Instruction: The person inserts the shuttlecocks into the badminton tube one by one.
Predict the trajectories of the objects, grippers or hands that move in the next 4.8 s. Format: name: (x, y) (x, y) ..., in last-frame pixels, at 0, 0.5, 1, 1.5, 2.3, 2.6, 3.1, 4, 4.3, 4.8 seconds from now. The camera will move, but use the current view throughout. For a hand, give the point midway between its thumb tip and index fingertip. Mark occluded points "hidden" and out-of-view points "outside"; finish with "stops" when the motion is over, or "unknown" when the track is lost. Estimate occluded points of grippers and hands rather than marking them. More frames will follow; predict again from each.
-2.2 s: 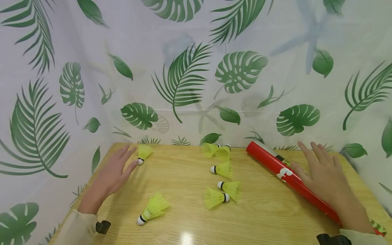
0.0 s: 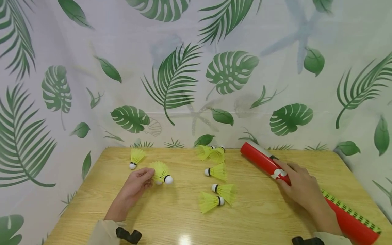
red badminton tube: (298, 188) (297, 188) (298, 187) (301, 181) (304, 174) (298, 169) (294, 166) (291, 169) stops
yellow shuttlecock: (161, 174) (164, 166) (162, 161) (160, 160) (156, 157) (155, 156) (156, 154) (172, 139) (180, 131) (195, 129)
left hand: (165, 168) (165, 163) (164, 157) (161, 152) (158, 151) (157, 150) (156, 149) (170, 134) (178, 128) (192, 125)
right hand: (274, 167) (274, 167) (278, 164) (282, 158) (287, 150) (282, 148) (275, 148) (272, 152) stops

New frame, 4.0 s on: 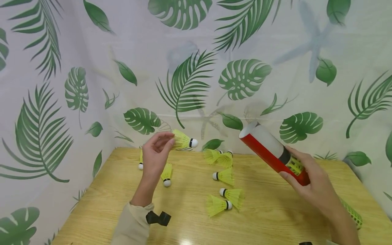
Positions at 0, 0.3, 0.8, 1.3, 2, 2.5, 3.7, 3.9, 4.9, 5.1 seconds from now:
yellow shuttlecock: (183, 141) (192, 134) (207, 133) (223, 129) (243, 132) (249, 131) (247, 131) hidden hidden hidden
left hand: (182, 136) (189, 131) (204, 128) (219, 126) (240, 132) (247, 135) (243, 140) (228, 141) (177, 147) (174, 151)

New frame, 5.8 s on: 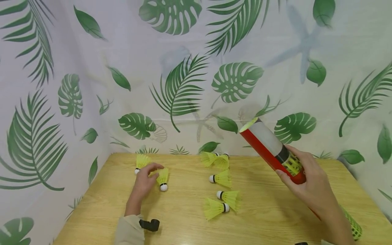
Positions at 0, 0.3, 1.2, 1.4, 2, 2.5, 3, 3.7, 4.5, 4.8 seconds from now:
yellow shuttlecock: (163, 178) (164, 179) (166, 169) (166, 166) (167, 158) (176, 156) (192, 139) (225, 127) (242, 129) (244, 128)
left hand: (170, 167) (171, 169) (170, 160) (169, 157) (169, 152) (178, 150) (191, 135) (220, 122) (240, 127) (244, 130)

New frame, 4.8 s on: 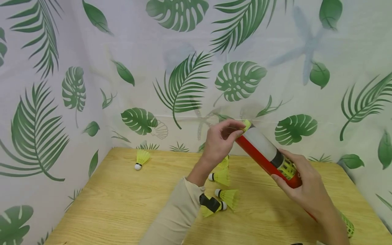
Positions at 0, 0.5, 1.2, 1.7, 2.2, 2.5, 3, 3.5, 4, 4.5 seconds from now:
red badminton tube: (294, 178) (296, 178) (295, 178) (296, 179) (297, 177) (298, 177) (300, 180) (303, 180) stops
left hand: (245, 129) (248, 131) (245, 132) (219, 130) (190, 137) (176, 140) (158, 149) (150, 154) stops
right hand: (276, 160) (277, 160) (276, 161) (276, 161) (278, 160) (278, 160) (280, 162) (283, 162) stops

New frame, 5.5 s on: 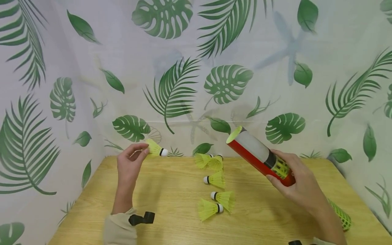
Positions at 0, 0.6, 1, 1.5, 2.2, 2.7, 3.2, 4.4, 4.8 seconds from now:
red badminton tube: (288, 177) (284, 176) (278, 178) (275, 178) (277, 176) (275, 177) (277, 178) (280, 178) (281, 178)
yellow shuttlecock: (155, 148) (165, 146) (172, 144) (188, 140) (209, 134) (217, 135) (220, 135) hidden hidden
left hand: (158, 146) (166, 145) (173, 144) (189, 139) (209, 133) (218, 137) (223, 140) (210, 181) (213, 195)
right hand: (269, 161) (264, 161) (259, 163) (257, 164) (260, 162) stops

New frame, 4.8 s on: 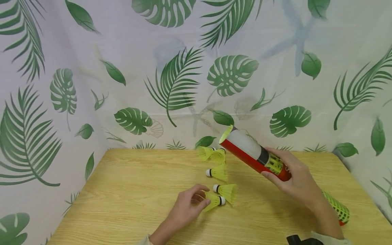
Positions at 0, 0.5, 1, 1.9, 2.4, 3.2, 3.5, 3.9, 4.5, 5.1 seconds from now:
red badminton tube: (285, 173) (288, 172) (286, 173) (277, 175) (268, 176) (267, 177) (269, 177) (273, 176) (296, 171) (307, 170)
yellow shuttlecock: (213, 201) (206, 192) (192, 160) (187, 139) (195, 141) (205, 143) (208, 144) (212, 142) hidden hidden
left hand: (216, 189) (208, 181) (193, 153) (185, 137) (194, 140) (209, 149) (211, 150) (211, 150) (228, 172) (230, 186)
right hand: (264, 158) (267, 157) (264, 158) (258, 159) (248, 163) (246, 165) (248, 165) (253, 163) (276, 156) (288, 155)

